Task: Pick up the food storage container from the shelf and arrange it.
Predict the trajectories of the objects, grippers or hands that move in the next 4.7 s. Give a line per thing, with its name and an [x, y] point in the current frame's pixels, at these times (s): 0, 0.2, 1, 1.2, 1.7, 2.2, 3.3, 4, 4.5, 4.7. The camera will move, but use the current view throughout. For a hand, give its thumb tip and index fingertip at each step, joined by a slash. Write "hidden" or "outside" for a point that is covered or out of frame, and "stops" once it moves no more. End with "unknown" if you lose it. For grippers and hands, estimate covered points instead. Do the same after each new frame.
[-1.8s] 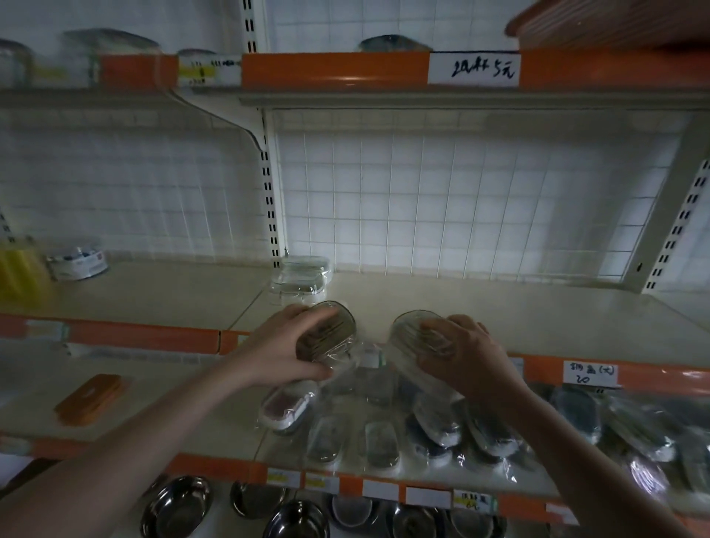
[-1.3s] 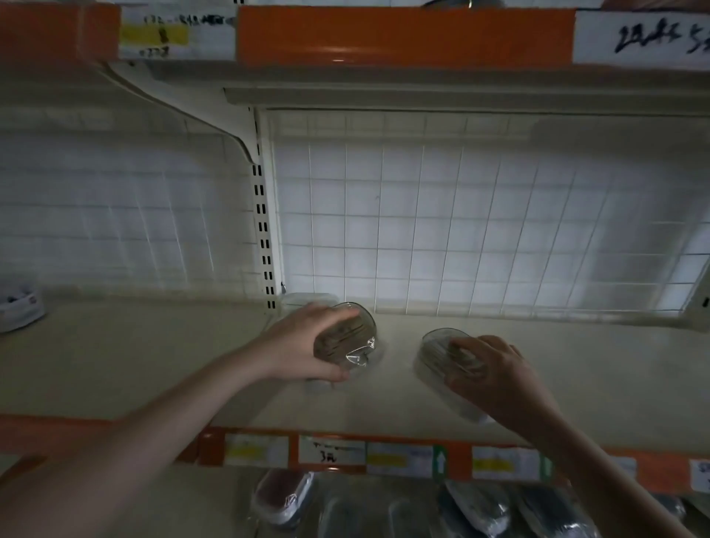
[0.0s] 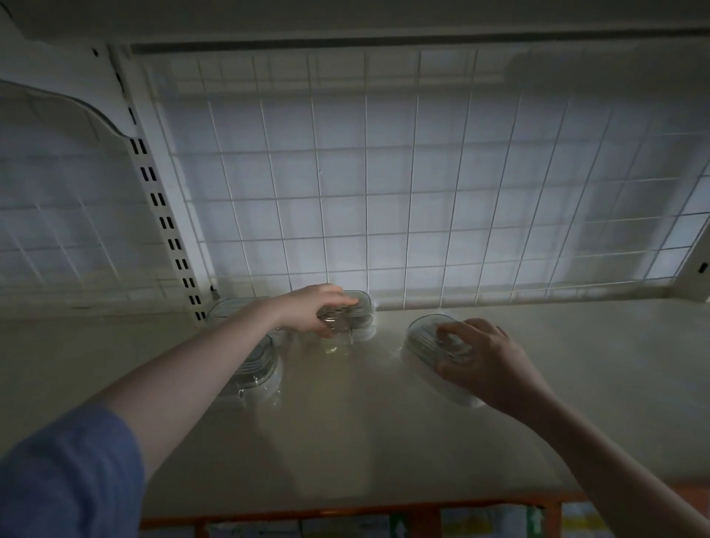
clear-lidded ribbed food container in plastic wrap: [443, 352] [438, 352] [319, 360] [328, 359] [330, 358] [337, 359] stops
left hand: [330, 334]/[356, 296] [323, 332]/[353, 298] [217, 381]/[220, 345] [219, 398]/[215, 364] [269, 389]/[255, 345] [257, 429]/[239, 383] outside outside outside/[297, 519] outside/[296, 520]
right hand: [434, 365]/[436, 329] [430, 368]/[430, 330] [319, 389]/[299, 346] [327, 390]/[305, 352] [337, 376]/[319, 347] [381, 405]/[380, 370] outside outside outside outside/[402, 532]

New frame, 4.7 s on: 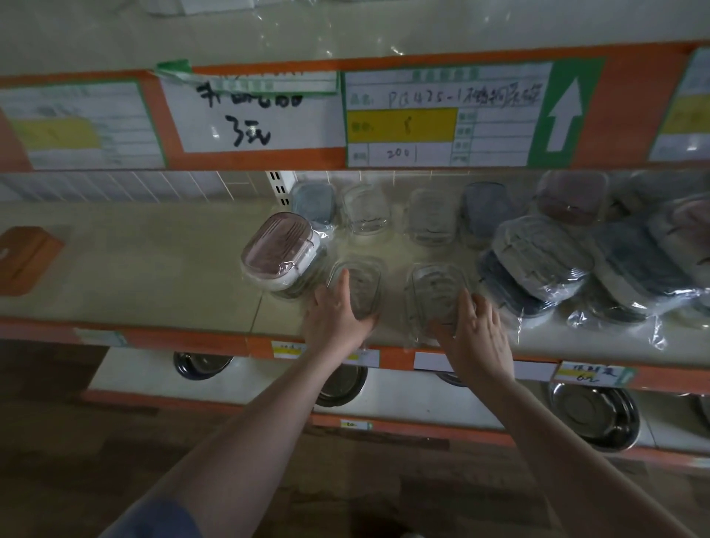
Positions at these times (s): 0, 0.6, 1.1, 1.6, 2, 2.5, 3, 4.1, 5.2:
small clear food container in plastic wrap: [356, 289] [351, 288] [351, 285] [330, 319] [289, 363] [235, 432] hidden outside outside
clear-lidded food container in plastic wrap: [437, 300] [431, 291] [438, 287] [451, 324] [477, 363] [663, 420] hidden outside outside
left hand: [378, 310]/[340, 265] [377, 314]/[334, 264] [371, 312]/[336, 254] [347, 359]/[314, 279] [311, 426]/[260, 301] outside/[143, 313] unknown
right hand: [431, 319]/[463, 284] [399, 311]/[467, 268] [412, 308]/[454, 263] [420, 346]/[463, 305] [440, 412]/[500, 331] outside unknown

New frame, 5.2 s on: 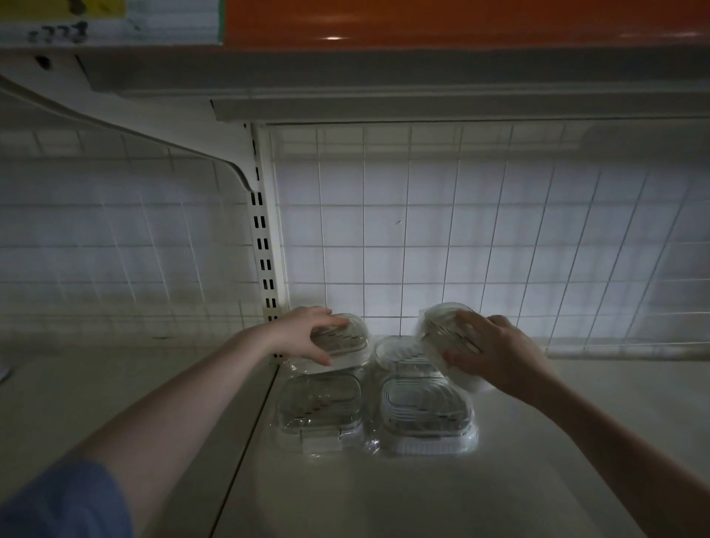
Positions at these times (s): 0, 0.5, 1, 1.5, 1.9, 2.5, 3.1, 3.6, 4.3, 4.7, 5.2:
clear-lidded food container in plastic wrap: [455, 341] [431, 342] [413, 344] stops
left hand: [333, 360]/[347, 315] [329, 356]/[351, 316] [327, 354]/[323, 327] [326, 365]/[323, 338] [324, 370]/[310, 345] [301, 469]/[282, 436] outside outside outside/[301, 535] outside/[295, 536] outside
right hand: [442, 352]/[450, 317] [423, 360]/[429, 304] [414, 359]/[401, 323] [423, 346]/[406, 326] [437, 359]/[437, 335] [484, 481]/[485, 435] outside outside outside outside outside

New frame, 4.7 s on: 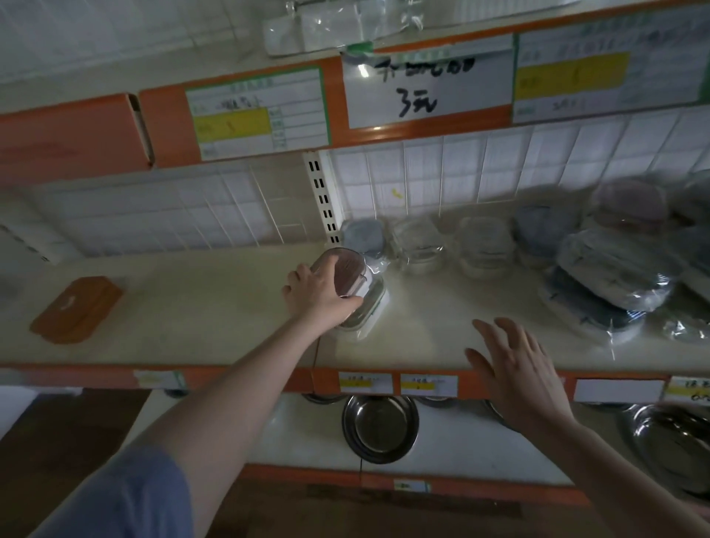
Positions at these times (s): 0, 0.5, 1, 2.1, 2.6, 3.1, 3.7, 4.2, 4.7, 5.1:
pink-lidded food container: [342, 275] [277, 298] [242, 314] [252, 329] [285, 417] hidden outside outside outside outside
small clear food container in plastic wrap: [364, 307] [364, 307] [349, 307] [399, 331] [616, 346] hidden outside outside outside outside
left hand: [358, 295]/[334, 256] [301, 322]/[265, 277] [261, 334]/[227, 290] [271, 364]/[241, 297] outside/[267, 288] unknown
right hand: [472, 353]/[481, 327] [407, 327]/[419, 299] [331, 283]/[373, 267] [371, 337]/[391, 284] [627, 432]/[603, 238] unknown

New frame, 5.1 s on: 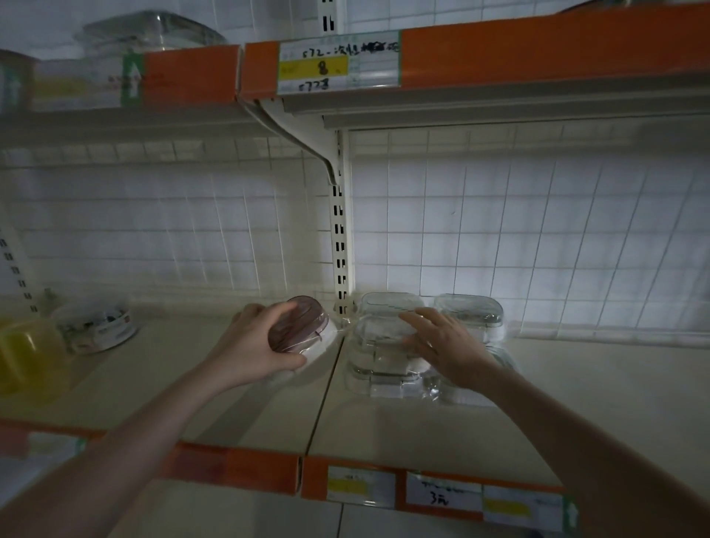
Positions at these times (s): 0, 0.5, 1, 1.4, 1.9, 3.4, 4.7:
pink-lidded food container: [300, 328] [430, 306] [589, 308] [573, 319] [551, 337] [548, 345] [548, 345]
left hand: [304, 362]/[299, 298] [440, 339]/[427, 275] [595, 336]/[587, 280] [572, 346]/[575, 297] [543, 358]/[559, 314] [581, 414]/[547, 369] outside/[397, 519]
right hand: [400, 337]/[399, 309] [579, 348]/[578, 328] outside [709, 363]/[699, 347] [678, 353]/[667, 337] [708, 433]/[695, 406] outside

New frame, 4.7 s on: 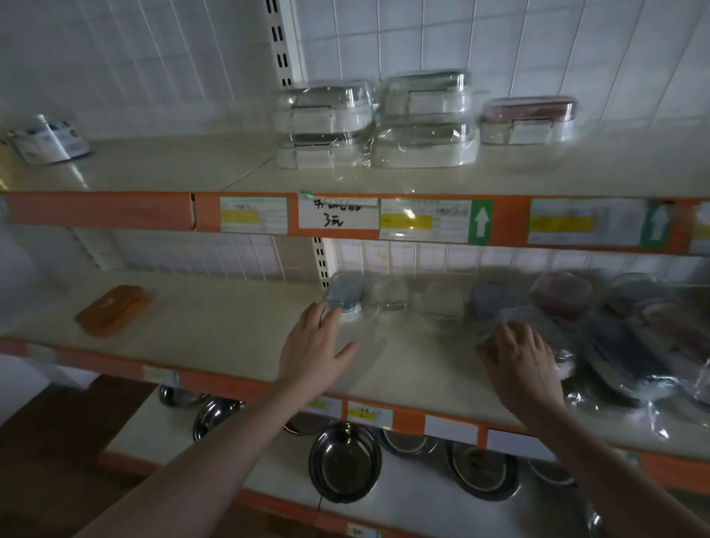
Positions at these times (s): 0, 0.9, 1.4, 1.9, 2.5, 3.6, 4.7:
blue-lidded food container: [345, 294] [345, 301] [345, 335] [349, 341] [371, 351] [208, 372] [302, 109]
large gray-lidded food container in plastic wrap: [538, 342] [538, 342] [527, 346] [527, 353] [537, 369] [523, 392] [490, 95]
left hand: [355, 337]/[337, 304] [367, 327]/[354, 303] [372, 343]/[350, 325] [365, 357]/[343, 325] [391, 375]/[363, 324] [208, 479]/[225, 295] [317, 134]/[291, 66]
right hand: [481, 353]/[496, 337] [499, 338]/[510, 323] [514, 353]/[528, 335] [510, 356]/[531, 324] [524, 375]/[539, 338] [489, 449]/[524, 321] [475, 88]/[475, 63]

